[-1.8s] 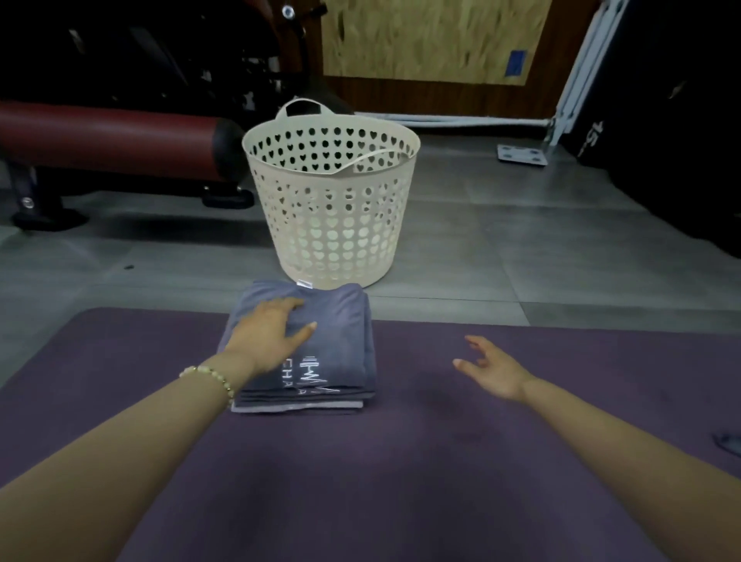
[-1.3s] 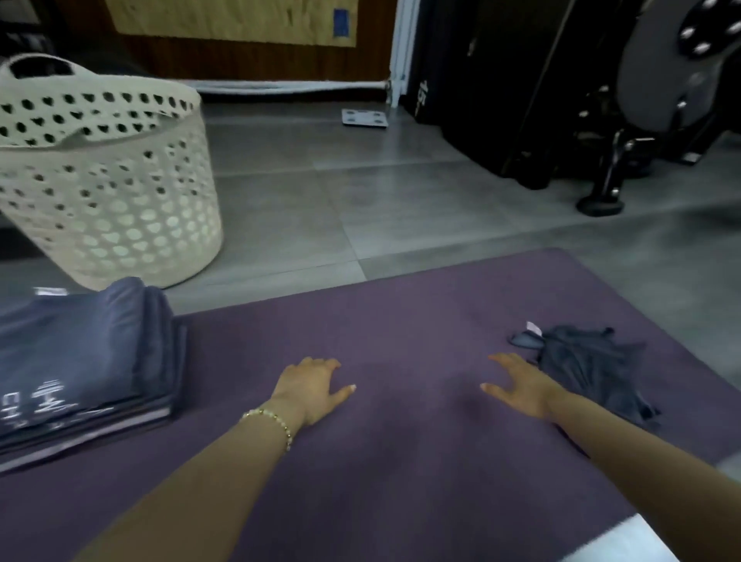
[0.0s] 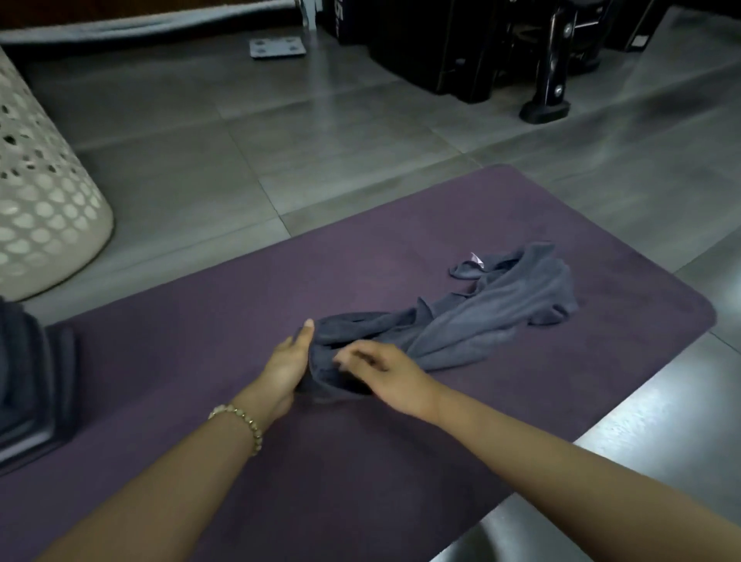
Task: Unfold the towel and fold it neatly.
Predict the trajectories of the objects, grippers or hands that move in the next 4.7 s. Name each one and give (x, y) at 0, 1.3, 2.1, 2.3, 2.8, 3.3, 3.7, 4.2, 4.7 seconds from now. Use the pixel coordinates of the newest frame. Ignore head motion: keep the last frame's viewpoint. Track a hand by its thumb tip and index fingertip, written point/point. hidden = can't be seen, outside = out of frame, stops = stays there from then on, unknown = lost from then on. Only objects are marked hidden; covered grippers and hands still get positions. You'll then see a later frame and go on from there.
gray CHARS towel with white tag: (457, 324) (235, 443) outside outside outside outside (251, 207) (490, 78) outside
left hand: (318, 313)/(317, 332) (146, 381)/(166, 394) outside (34, 433)/(50, 418) outside outside (287, 88)/(320, 137) outside/(330, 52) outside
right hand: (338, 358)/(333, 365) (201, 435)/(224, 394) outside/(13, 416) outside/(24, 412) (180, 378)/(229, 367) (225, 127)/(269, 183) (303, 58)/(311, 122) (489, 54)/(458, 99) outside

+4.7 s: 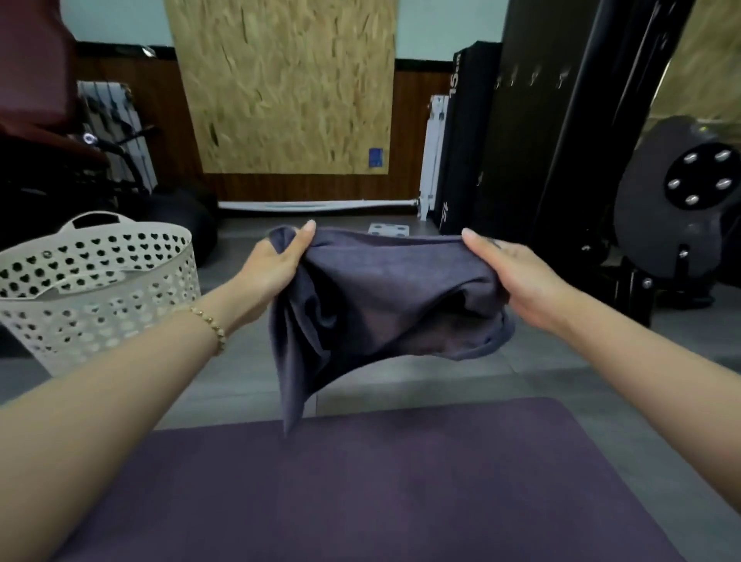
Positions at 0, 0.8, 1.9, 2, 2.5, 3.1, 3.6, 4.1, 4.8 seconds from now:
gray CHARS towel with white tag: (382, 295) (347, 557) outside outside outside outside outside (495, 550) outside
left hand: (316, 217)/(319, 248) (340, 537)/(333, 559) outside outside (532, 517)/(523, 516) (563, 511)/(555, 525) (598, 476)/(571, 449) outside/(597, 541) (308, 550)/(292, 532)
right hand: (460, 231)/(448, 249) (420, 557)/(423, 551) (664, 554)/outside outside outside outside outside outside outside/(420, 543)

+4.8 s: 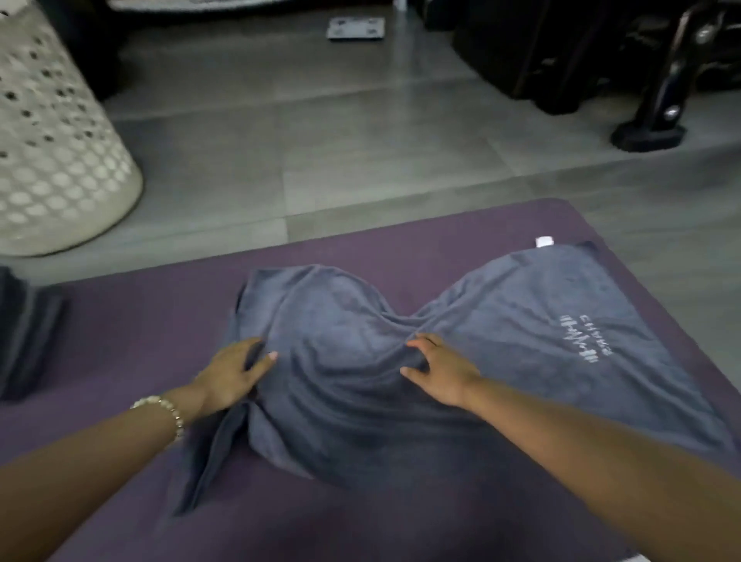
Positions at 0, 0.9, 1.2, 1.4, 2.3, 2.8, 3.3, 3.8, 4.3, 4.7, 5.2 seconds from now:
gray CHARS towel with white tag: (428, 382) (351, 377) (325, 395) (332, 387) (328, 401) (376, 376) (307, 410) (232, 392) (278, 353) (264, 376) (275, 394)
left hand: (282, 355)/(266, 344) (154, 393)/(162, 414) (101, 442)/(77, 475) (116, 454)/(106, 480) (218, 354)/(209, 351) (245, 384)/(250, 379) (185, 346)/(165, 360) (97, 321)/(90, 314) (112, 384)/(103, 383) (104, 453)/(95, 479) (72, 545)/(82, 548)
right hand: (399, 366)/(405, 337) (224, 435)/(246, 433) (198, 472)/(202, 474) (216, 403)/(219, 405) (281, 335)/(279, 332) (281, 395)/(291, 402) (203, 333)/(210, 335) (142, 315)/(149, 292) (158, 368)/(172, 334) (137, 419)/(136, 408) (164, 544)/(178, 509)

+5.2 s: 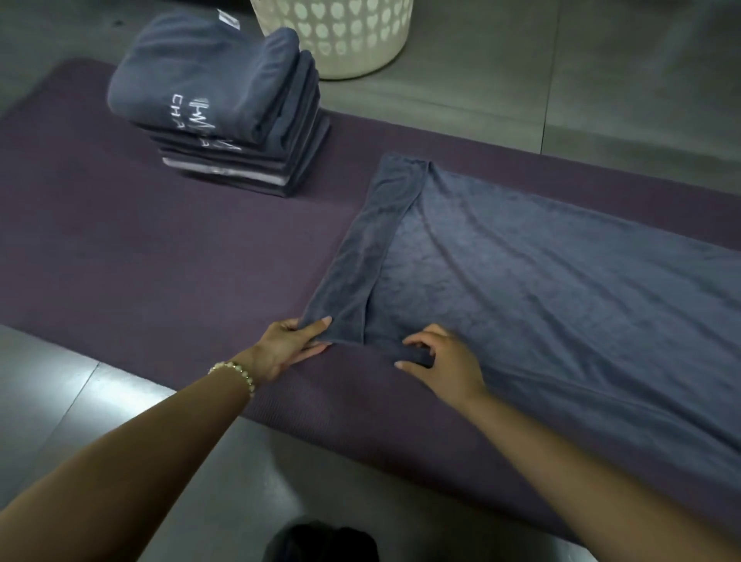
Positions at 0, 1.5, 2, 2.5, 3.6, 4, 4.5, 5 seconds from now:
gray CHARS towel with white tag: (533, 295) outside (734, 360) outside outside (665, 328) (651, 333) (622, 310)
left hand: (331, 321)/(330, 326) outside outside outside (663, 86)/(669, 142) (601, 157)/(634, 193) (638, 181)/(654, 208) (537, 114)/(572, 151)
right hand: (395, 359)/(402, 341) outside outside outside outside (624, 188)/(624, 193) (645, 175)/(612, 183) (648, 284)/(725, 276)

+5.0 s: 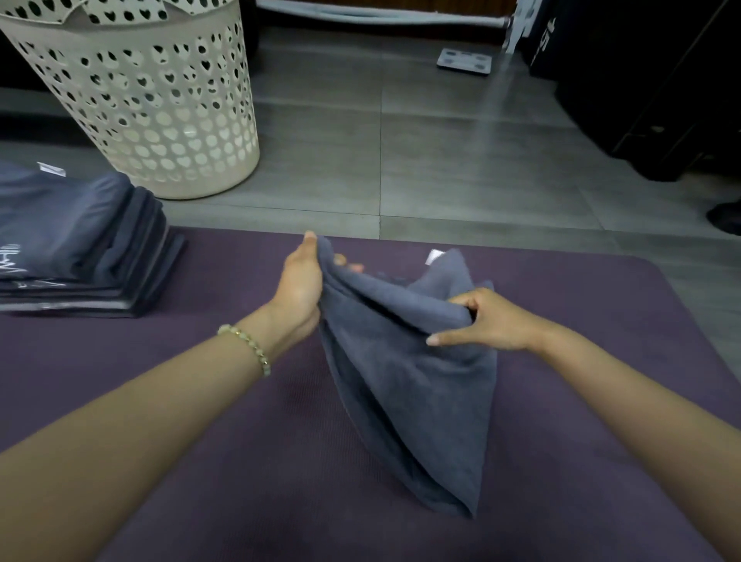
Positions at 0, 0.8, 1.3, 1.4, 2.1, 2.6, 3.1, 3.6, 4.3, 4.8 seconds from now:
gray CHARS towel with white tag: (411, 371) (372, 383) (382, 376) (384, 373) (394, 375) (427, 338) (535, 231) (544, 156) (482, 359) (463, 368)
left hand: (311, 231)/(343, 255) (341, 304)/(334, 304) (359, 290)/(362, 300) (366, 286)/(371, 295) (410, 281)/(415, 303) (346, 189)/(381, 222) (359, 52)/(342, 101) outside (383, 330)/(369, 346) (373, 326)/(367, 321)
right hand: (426, 345)/(472, 327) (398, 342)/(394, 328) (413, 320)/(409, 328) (403, 313)/(400, 320) (417, 289)/(417, 272) (577, 225)/(578, 228) outside outside (613, 377)/(641, 398) (590, 385)/(593, 382)

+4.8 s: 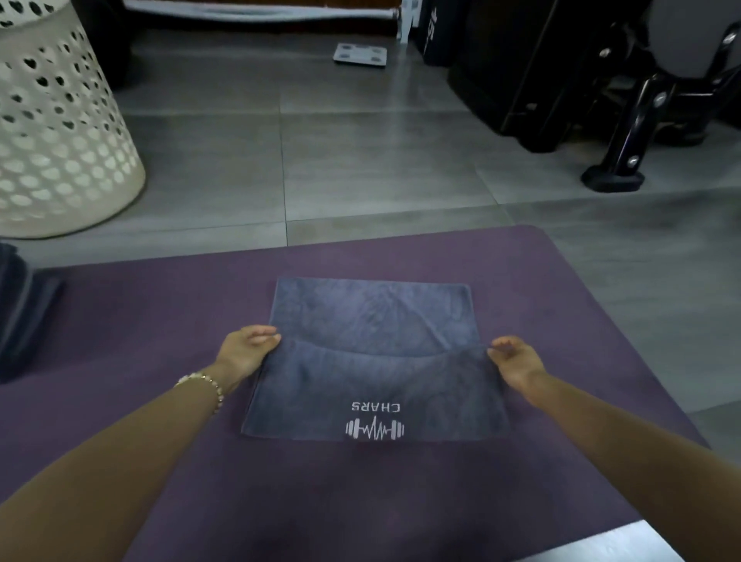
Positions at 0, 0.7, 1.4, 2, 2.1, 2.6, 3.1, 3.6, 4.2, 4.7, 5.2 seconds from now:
gray CHARS towel with white tag: (374, 362) (373, 368) (376, 369) (376, 360) (377, 354) (374, 337) (375, 328) (377, 324) (378, 336) (391, 330) (421, 340)
left hand: (278, 339)/(274, 335) (285, 296)/(277, 298) (291, 285)/(283, 284) (306, 367)/(294, 363) (304, 341)/(294, 344) (289, 295)/(284, 301) (290, 296)/(272, 299) (268, 321)/(270, 330) (289, 349)/(262, 351) (328, 307)/(321, 288) (390, 332)/(382, 306)
right hand: (487, 352)/(492, 349) (464, 298)/(472, 298) (469, 285)/(473, 286) (456, 371)/(464, 364) (464, 354)/(464, 348) (459, 301)/(468, 306) (461, 303)/(469, 306) (479, 329)/(488, 347) (400, 349)/(407, 318) (414, 323)/(414, 312) (436, 311)/(446, 320)

